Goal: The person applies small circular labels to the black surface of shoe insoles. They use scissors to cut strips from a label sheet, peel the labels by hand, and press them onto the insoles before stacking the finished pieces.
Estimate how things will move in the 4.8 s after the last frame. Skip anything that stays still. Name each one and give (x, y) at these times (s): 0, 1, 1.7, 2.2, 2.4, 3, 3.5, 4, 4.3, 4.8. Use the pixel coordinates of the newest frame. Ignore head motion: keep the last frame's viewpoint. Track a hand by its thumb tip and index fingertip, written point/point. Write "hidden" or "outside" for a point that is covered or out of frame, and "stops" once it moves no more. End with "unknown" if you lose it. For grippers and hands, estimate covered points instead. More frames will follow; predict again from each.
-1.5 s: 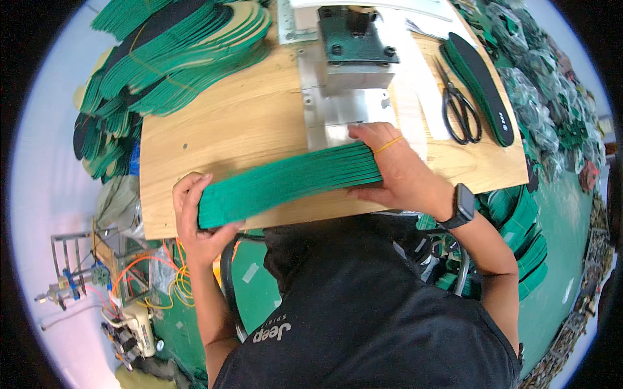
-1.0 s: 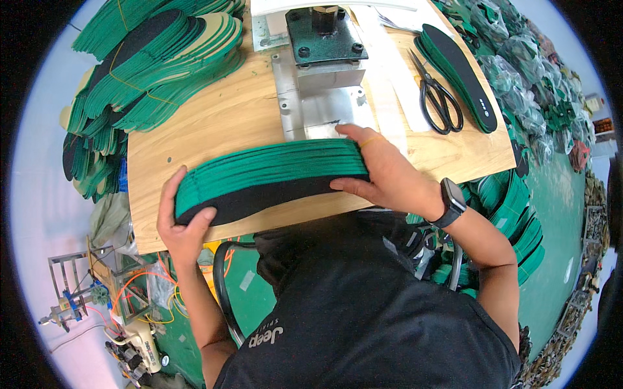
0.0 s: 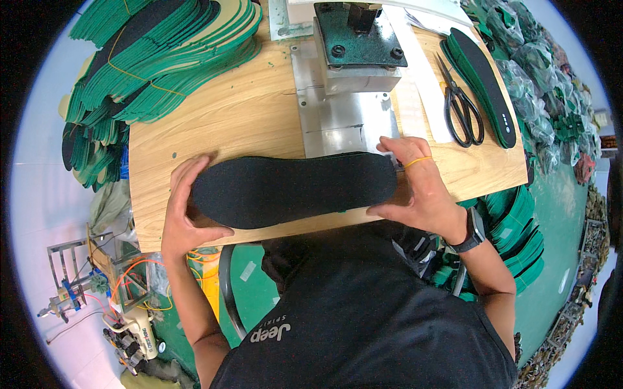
black and green insole stack: (292, 190) (283, 113) (284, 113) (284, 113) (284, 113) (284, 113) (281, 106) (290, 105) stops
clear label strip: (411, 112) (411, 112) (417, 178) (386, 185) (363, 209) (319, 173) (352, 158) (357, 157) (359, 156) (356, 161)
left hand: (232, 228)/(203, 155) (227, 151)/(204, 97) (205, 158)/(172, 110) (378, 164)/(372, 183) (359, 179)/(351, 184) (294, 137)/(303, 140) (287, 110)/(276, 66) (300, 125)/(290, 78) stops
right hand: (377, 205)/(384, 141) (360, 117)/(370, 92) (396, 127)/(404, 98) (408, 213)/(404, 202) (384, 275)/(398, 245) (329, 169)/(321, 185) (357, 135)/(352, 151) (362, 116)/(359, 134) (362, 111)/(359, 127) (363, 113)/(357, 133)

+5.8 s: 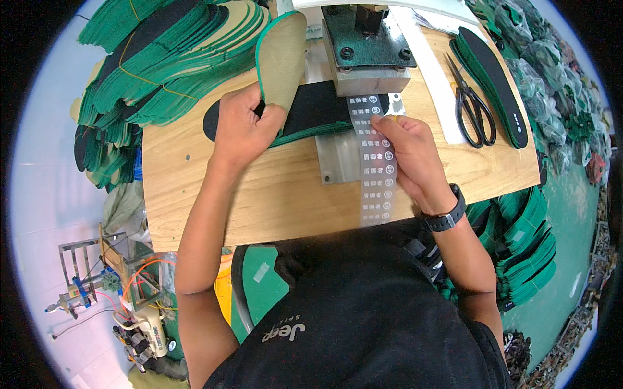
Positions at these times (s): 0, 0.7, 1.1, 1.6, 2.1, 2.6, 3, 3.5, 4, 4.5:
black and green insole stack: (304, 112) (307, 112) (304, 117) (299, 116) (310, 111) (298, 115) (299, 117) (307, 111) (292, 118) (301, 117)
clear label strip: (375, 159) (374, 165) (402, 163) (375, 159) (374, 164) (374, 162) (372, 161) (373, 167) (370, 164) (369, 169)
left hand: (274, 105)/(274, 103) (316, 127)/(303, 83) (278, 96)/(277, 82) (268, 93)/(270, 88) (318, 130)/(298, 90) (253, 88)/(259, 91) (261, 90)/(263, 98) (310, 127)/(295, 86) (251, 93)/(252, 101) (280, 104)/(273, 92)
right hand: (377, 117)/(372, 135) (377, 120)/(372, 138) (411, 110)/(404, 117) (376, 120)/(373, 137) (382, 117)/(376, 137) (375, 121)/(371, 137) (374, 119)/(372, 137) (385, 119)/(377, 138) (375, 117)/(371, 132) (375, 116)/(372, 136)

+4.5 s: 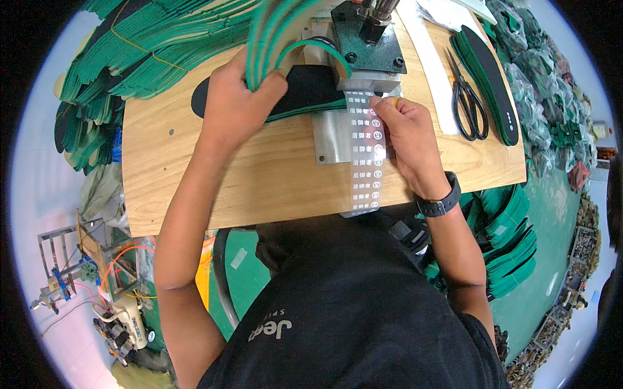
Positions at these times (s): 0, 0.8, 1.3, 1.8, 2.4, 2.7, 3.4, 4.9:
black and green insole stack: (300, 93) (295, 89) (294, 93) (304, 85) (287, 94) (293, 95) (293, 91) (305, 85)
clear label strip: (366, 152) (370, 145) (366, 148) (362, 153) (369, 148) (366, 152) (381, 147) (360, 153)
left hand: (280, 77)/(272, 65) (258, 70)/(260, 67) (261, 76)/(265, 66) (306, 111)/(300, 43) (250, 73)/(249, 69) (268, 77)/(262, 64) (284, 84)/(277, 60) (300, 113)/(294, 41)
right hand: (376, 99)/(371, 118) (381, 103)/(379, 120) (374, 105)/(375, 126) (374, 108)/(375, 130) (371, 104)/(375, 128) (367, 102)/(371, 125) (400, 104)/(394, 122) (371, 106)/(375, 135)

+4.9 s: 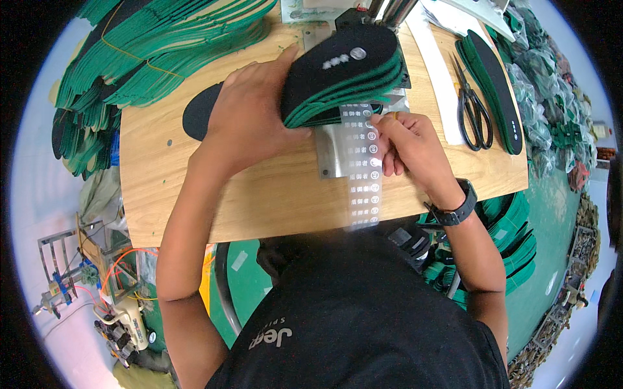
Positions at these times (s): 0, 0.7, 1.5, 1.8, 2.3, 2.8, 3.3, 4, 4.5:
black and green insole stack: (307, 93) (296, 92) (284, 105) (284, 105) (303, 86) (287, 86) (273, 96) stops
clear label strip: (363, 164) (387, 166) (367, 162) (365, 168) (372, 167) (370, 171) (360, 165) (360, 166) (362, 172)
left hand: (301, 122)/(295, 46) (291, 107)/(282, 54) (260, 81)/(250, 73) (265, 86)/(255, 71) (294, 124)/(283, 49) (273, 103)/(269, 58) (252, 91)/(239, 71) (253, 93)/(242, 71) (255, 95)/(245, 75)
right hand: (376, 116)/(379, 146) (401, 118)/(399, 140) (370, 111)/(378, 138) (369, 114)/(377, 142) (377, 122)/(381, 143) (382, 117)/(386, 140) (363, 116)/(371, 144) stops

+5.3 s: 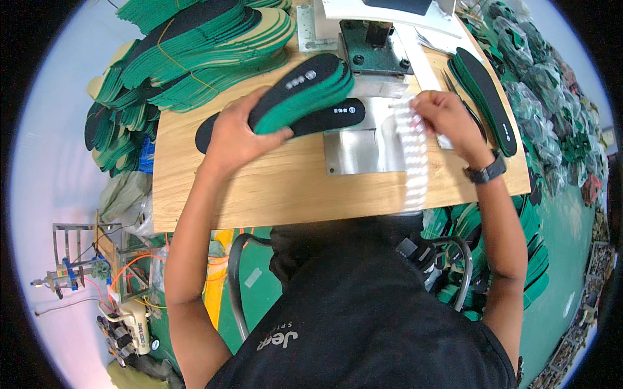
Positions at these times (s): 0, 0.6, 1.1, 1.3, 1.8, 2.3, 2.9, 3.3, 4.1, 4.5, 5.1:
black and green insole stack: (287, 105) (283, 130) (252, 116) (268, 174) (323, 207) (230, 149) (221, 145) (235, 163) (268, 352) (311, 298) (497, 157)
black and green insole stack: (485, 97) (483, 101) (504, 109) (480, 104) (202, 187) (257, 185) (250, 180) (262, 191) (299, 343) (309, 318) (460, 190)
clear label strip: (413, 151) (427, 109) stops
yellow rubber band: hidden hidden hidden hidden hidden hidden hidden hidden (326, 278) (357, 244) (502, 158)
left hand: (283, 130)/(271, 91) (269, 150)/(262, 99) (219, 161)/(213, 116) (212, 193)/(220, 153) (180, 211)/(150, 176) (201, 231)/(185, 142) (231, 222)/(167, 144) (234, 218)/(205, 162) (329, 263)/(345, 255) (359, 219)/(361, 217) (456, 142)/(451, 151)
right hand: (412, 100)/(413, 113) (488, 102)/(493, 113) (509, 122)/(512, 115) (535, 146)/(484, 111) (240, 230)/(209, 136) (286, 196)/(245, 110) (279, 186)/(233, 107) (278, 201)/(234, 135) (381, 361)/(294, 305) (383, 347)/(321, 271) (474, 231)/(524, 164)

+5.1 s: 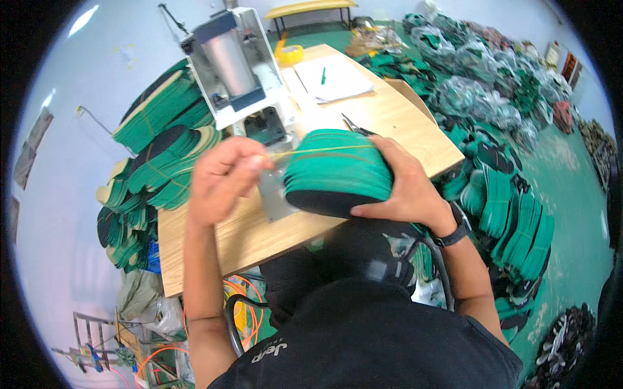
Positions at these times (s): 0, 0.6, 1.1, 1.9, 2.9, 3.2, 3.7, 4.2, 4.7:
black and green insole stack: (336, 151) (397, 111) (336, 146) (418, 111) hidden hidden hidden hidden hidden
black and green insole stack: (336, 189) (373, 162) (379, 162) (405, 130) hidden hidden hidden hidden hidden
yellow rubber band: (316, 150) (394, 189) (384, 196) hidden hidden hidden hidden hidden hidden
banded bundle of green insoles: (165, 158) (165, 158) (165, 158) (165, 158) (165, 158) (165, 158) (166, 160) (162, 180) (190, 268)
left hand: (256, 162)/(262, 167) (371, 235)/(356, 228) (372, 213)/(319, 146) (283, 196)/(279, 171) (132, 204)/(116, 194) (175, 192)/(175, 186) (200, 167)/(202, 168) (179, 182)/(169, 192) (193, 279)/(178, 274)
right hand: (358, 209)/(366, 139) (379, 177)/(413, 125) (407, 156)/(417, 137) (415, 136)/(429, 101) unknown

